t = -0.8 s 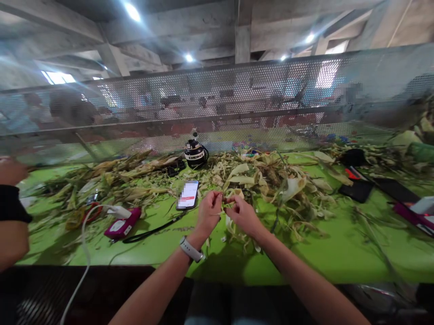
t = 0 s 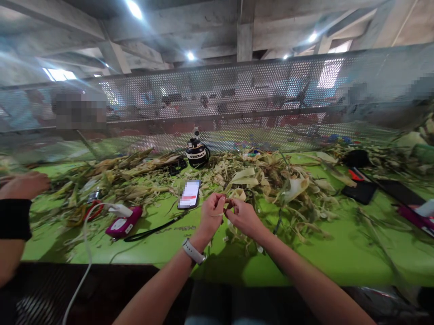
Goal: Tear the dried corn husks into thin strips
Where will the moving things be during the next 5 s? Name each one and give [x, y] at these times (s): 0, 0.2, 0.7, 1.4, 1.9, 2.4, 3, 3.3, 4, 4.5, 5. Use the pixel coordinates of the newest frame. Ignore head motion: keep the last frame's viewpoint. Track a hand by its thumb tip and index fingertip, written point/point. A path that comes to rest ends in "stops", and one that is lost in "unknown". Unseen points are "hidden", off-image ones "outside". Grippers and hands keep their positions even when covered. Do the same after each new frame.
pale dried corn husk: [226, 207] [225, 205] [225, 200] [231, 204] [232, 199] [232, 198] [237, 193] [236, 194] [234, 196] stops
left hand: [225, 197]/[226, 200] [223, 197]/[225, 200] [225, 199]/[224, 194] [231, 197]/[229, 200] [231, 199]/[231, 203] [229, 202]/[231, 205] [240, 209]/[241, 208] [238, 200]/[234, 203] [240, 201]/[238, 207] [234, 208]/[236, 205] [233, 206]/[233, 203]
right hand: [227, 211]/[229, 213] [227, 206]/[231, 214] [230, 195]/[236, 203] [236, 200]/[242, 204] [232, 189]/[238, 197] [235, 185]/[238, 195] [243, 178]/[245, 186] [241, 180]/[242, 189] [235, 191]/[234, 189] [239, 200]/[235, 198] [241, 205]/[232, 201]

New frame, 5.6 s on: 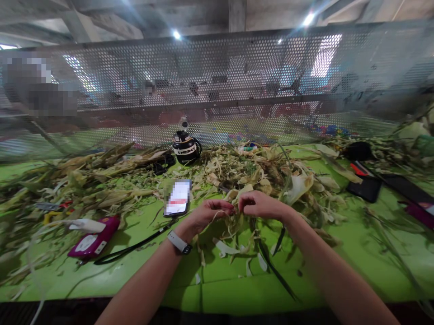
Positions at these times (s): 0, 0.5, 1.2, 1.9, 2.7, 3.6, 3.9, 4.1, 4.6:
left hand: [230, 217]/[232, 209] [228, 211]/[233, 209] [227, 209]/[230, 206] [226, 210]/[231, 209] [216, 193]/[216, 196] [223, 201]/[219, 209] [224, 199]/[225, 205] [230, 210]/[231, 209] [234, 213]/[231, 215]
right hand: [246, 212]/[240, 214] [240, 208]/[232, 206] [236, 205]/[236, 204] [230, 209]/[235, 207] [241, 189]/[243, 191] [234, 200]/[242, 203] [236, 190]/[238, 197] [234, 193]/[235, 197] [241, 207]/[231, 200]

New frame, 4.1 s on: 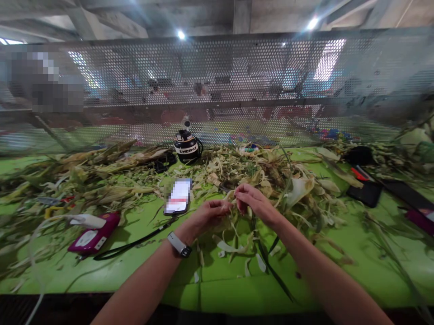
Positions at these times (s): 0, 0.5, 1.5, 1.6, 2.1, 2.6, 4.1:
right hand: [235, 194]/[236, 197] [241, 207]/[232, 200] [233, 210]/[234, 210] [231, 211]/[234, 210] [232, 205]/[237, 208] [234, 216]/[238, 215] [229, 208]/[227, 208]

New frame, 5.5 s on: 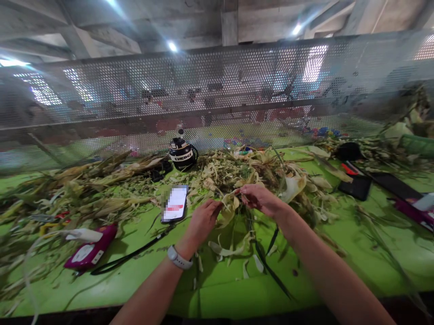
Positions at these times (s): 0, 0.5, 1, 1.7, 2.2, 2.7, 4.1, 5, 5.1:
pale dried corn husk: [228, 204] [227, 205] [228, 204] [220, 193] [221, 195] stops
left hand: [221, 208]/[226, 207] [219, 203]/[218, 208] [212, 196]/[214, 203] [217, 200]/[215, 196] [222, 203]/[210, 191] [221, 202]/[224, 213] [221, 204]/[222, 199] [228, 217]/[228, 216] [226, 213]/[227, 211]
right hand: [240, 192]/[236, 195] [232, 201]/[236, 203] [233, 198]/[236, 202] [226, 238]/[229, 239] [231, 204]/[226, 196] [231, 206]/[225, 204] [230, 203]/[235, 205] [232, 200]/[234, 192] [233, 199]/[234, 189]

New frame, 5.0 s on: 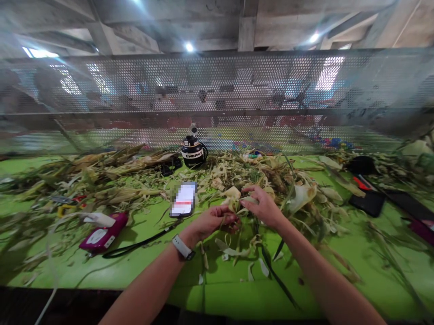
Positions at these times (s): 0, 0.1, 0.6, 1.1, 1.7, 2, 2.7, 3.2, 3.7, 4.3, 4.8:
left hand: [237, 218]/[236, 217] [236, 214]/[235, 212] [231, 205]/[229, 201] [234, 205]/[233, 201] [235, 205]/[234, 214] [235, 207]/[234, 212] unknown
right hand: [241, 202]/[243, 194] [242, 201]/[243, 191] [230, 214]/[231, 196] [229, 212]/[229, 201] [243, 194]/[245, 202] [245, 193]/[246, 203] [227, 215]/[222, 216] [241, 206]/[233, 195] [237, 203]/[239, 202] [232, 209]/[235, 214] [228, 213]/[225, 209]

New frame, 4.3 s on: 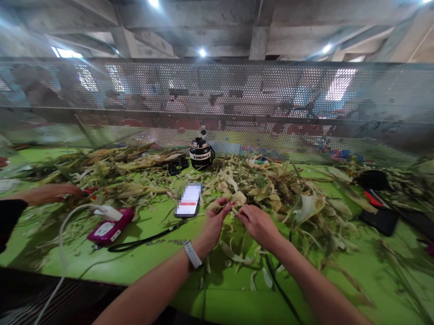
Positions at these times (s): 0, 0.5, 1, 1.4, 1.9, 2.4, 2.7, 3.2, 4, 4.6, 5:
left hand: [233, 204]/[230, 199] [248, 223]/[240, 228] [237, 209]/[236, 203] [231, 207]/[232, 199] [231, 209]/[231, 201] [233, 211]/[233, 204] [238, 210]/[235, 204] [240, 212]/[236, 205] [235, 210]/[233, 206] [242, 214]/[239, 208] [245, 217]/[239, 213]
right hand: [237, 214]/[240, 220] [232, 217]/[230, 213] [241, 214]/[238, 211] [240, 213]/[236, 215] [237, 218]/[233, 216] [249, 203]/[249, 209] [248, 205]/[248, 211] [249, 203]/[247, 208] [241, 212]/[238, 212] [248, 201]/[245, 205] [245, 203]/[244, 208]

